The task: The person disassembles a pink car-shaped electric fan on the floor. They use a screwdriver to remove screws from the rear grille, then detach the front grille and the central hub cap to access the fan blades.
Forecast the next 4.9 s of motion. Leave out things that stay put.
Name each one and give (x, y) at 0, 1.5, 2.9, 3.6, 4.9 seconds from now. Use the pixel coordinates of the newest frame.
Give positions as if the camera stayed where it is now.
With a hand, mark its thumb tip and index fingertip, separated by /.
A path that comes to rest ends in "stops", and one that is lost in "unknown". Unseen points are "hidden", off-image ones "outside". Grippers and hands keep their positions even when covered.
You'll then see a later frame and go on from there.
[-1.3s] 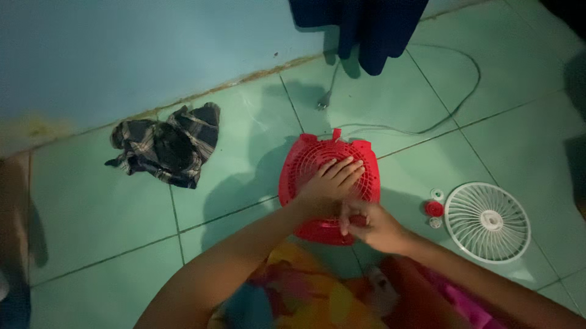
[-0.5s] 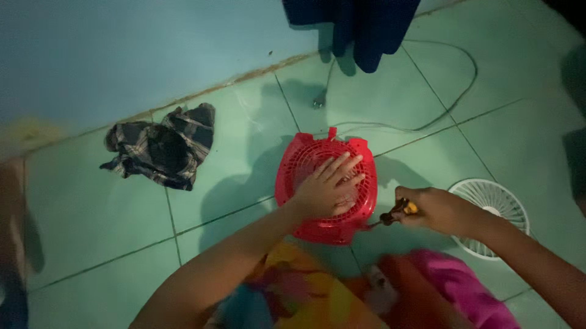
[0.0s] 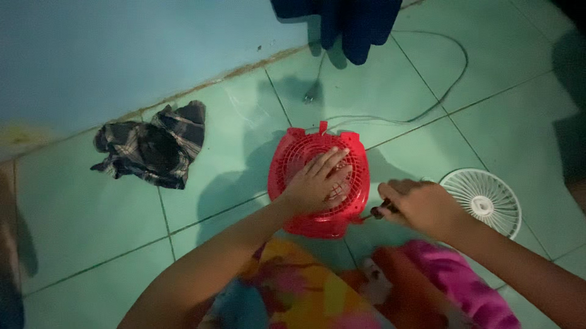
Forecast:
black and yellow screwdriver: (379, 211) (372, 213) (374, 218) (381, 213) (386, 197)
right hand: (381, 213)/(385, 194) (374, 222)/(367, 192) (379, 224)/(379, 201) (393, 224)/(386, 198) (377, 228)/(378, 208)

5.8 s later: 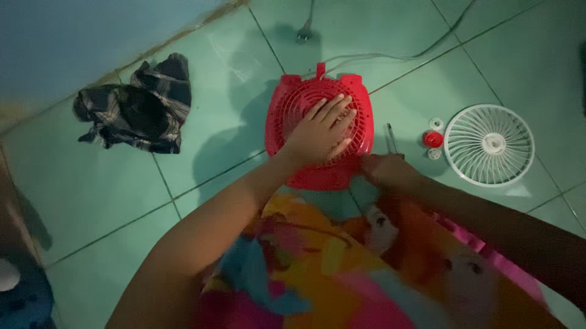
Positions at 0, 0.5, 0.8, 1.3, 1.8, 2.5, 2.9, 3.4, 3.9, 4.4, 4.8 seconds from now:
right hand: (372, 175)/(364, 166) (367, 175)/(363, 169) (378, 175)/(359, 170) (377, 185)/(362, 169) (365, 174)/(371, 168) (371, 179)/(365, 169) (361, 176)/(361, 166) (364, 175)/(371, 174) (367, 176)/(369, 174) (417, 164)/(422, 162) (526, 146)/(532, 143)

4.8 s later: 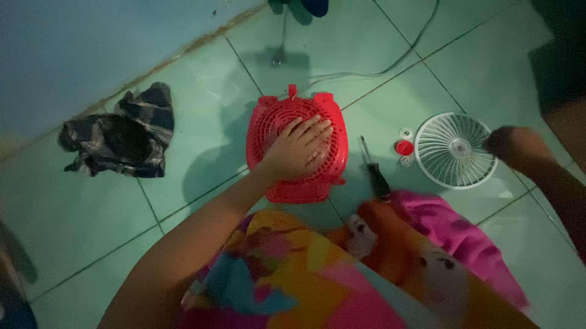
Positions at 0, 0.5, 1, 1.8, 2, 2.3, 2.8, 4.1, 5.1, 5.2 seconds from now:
white hub cap: (460, 147) (460, 147) (460, 147) (460, 147) (460, 147) (460, 147) (460, 147) (454, 131) (414, 169) (414, 169)
tiny dark screw: hidden hidden hidden (379, 135) (377, 130) (378, 117) stops
left hand: (322, 154)/(330, 129) (322, 153)/(330, 129) (321, 154)/(328, 128) (322, 157)/(334, 132) (325, 157)/(340, 136) (321, 158)/(333, 138) (320, 162)/(337, 148) (321, 161)/(336, 145) (250, 184)/(257, 165) (234, 175)/(237, 157)
right hand: (483, 148)/(489, 145) (470, 147)/(471, 139) (464, 144)/(467, 138) (386, 141)/(388, 137) (384, 135)/(385, 132) (394, 124)/(397, 125) (475, 138)/(486, 146) (444, 141)/(451, 121) (361, 175)/(363, 162) (349, 178)/(351, 160)

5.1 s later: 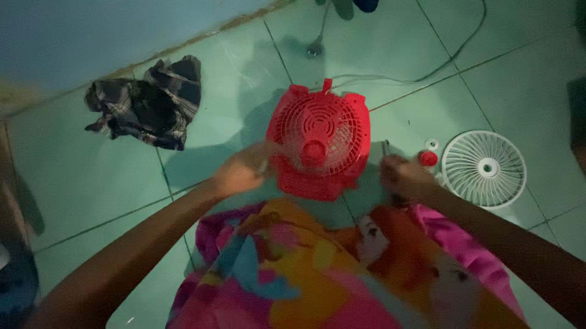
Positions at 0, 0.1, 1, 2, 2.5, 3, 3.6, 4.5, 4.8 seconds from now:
pink car-shaped fan: (319, 143) (319, 143) (322, 144) (327, 149) (330, 126) (330, 128) (326, 116) (328, 128) (329, 134)
left hand: (271, 170)/(281, 153) (256, 159)/(261, 141) (288, 146)/(293, 151) (287, 175)/(285, 173) (277, 137)/(269, 136) (277, 140)/(287, 143) (278, 135)/(271, 122) (279, 120)/(271, 127) (285, 125)/(272, 137)
right hand: (380, 178)/(383, 164) (367, 179)/(371, 161) (368, 136)/(356, 139) (376, 138)/(372, 144) (381, 99)/(379, 97) (380, 142)/(374, 117) (375, 127)/(374, 110) (370, 115)/(383, 119) (431, 103)/(436, 115)

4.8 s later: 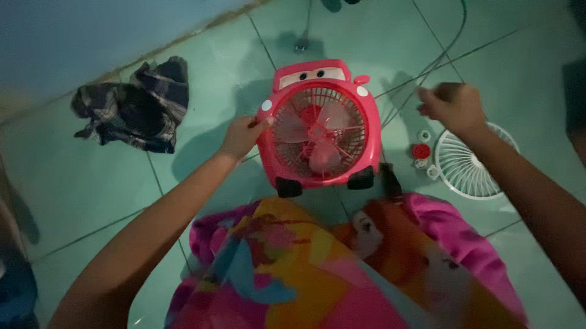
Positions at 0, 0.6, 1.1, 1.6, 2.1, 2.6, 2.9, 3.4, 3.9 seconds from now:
pink car-shaped fan: (318, 128) (316, 126) (324, 133) (326, 137) (321, 142) (319, 139) stops
white hub cap: (433, 172) (437, 172) (391, 126) (320, 138) (317, 139) (317, 139) (317, 139) (317, 139) (323, 138)
left hand: (272, 120)/(259, 132) (270, 114)/(270, 122) (273, 125)/(267, 130) (275, 125)/(268, 124) (276, 125)/(261, 129) (269, 119)/(272, 128) (273, 121)/(271, 132) (273, 122)/(259, 120) (320, 149)/(327, 127)
right hand: (421, 92)/(427, 105) (431, 180)/(438, 165) (385, 136)/(386, 122) (319, 149)/(323, 133) (333, 150)/(335, 128) (442, 116)/(445, 153) (463, 118)/(466, 145) (430, 137)/(438, 124) (420, 136)/(431, 129)

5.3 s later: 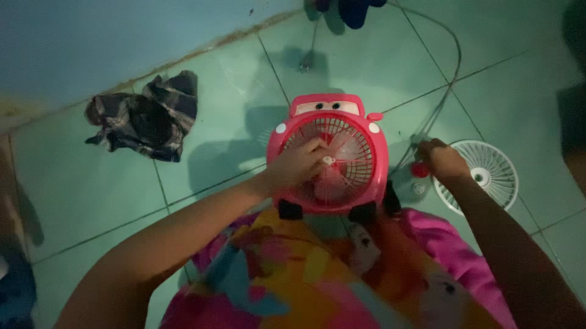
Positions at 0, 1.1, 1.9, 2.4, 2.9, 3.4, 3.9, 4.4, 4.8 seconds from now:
left hand: (326, 165)/(331, 155) (320, 167)/(324, 153) (319, 166)/(321, 148) (318, 166)/(328, 154) (320, 165)/(324, 152) (322, 164)/(316, 158) stops
right hand: (424, 157)/(422, 152) (338, 163)/(339, 153) (336, 172)/(331, 160) (338, 166)/(339, 154) (334, 164)/(334, 153) (334, 170)/(332, 161) (331, 168)/(329, 155) (336, 156)/(332, 149) (334, 164)/(326, 155)

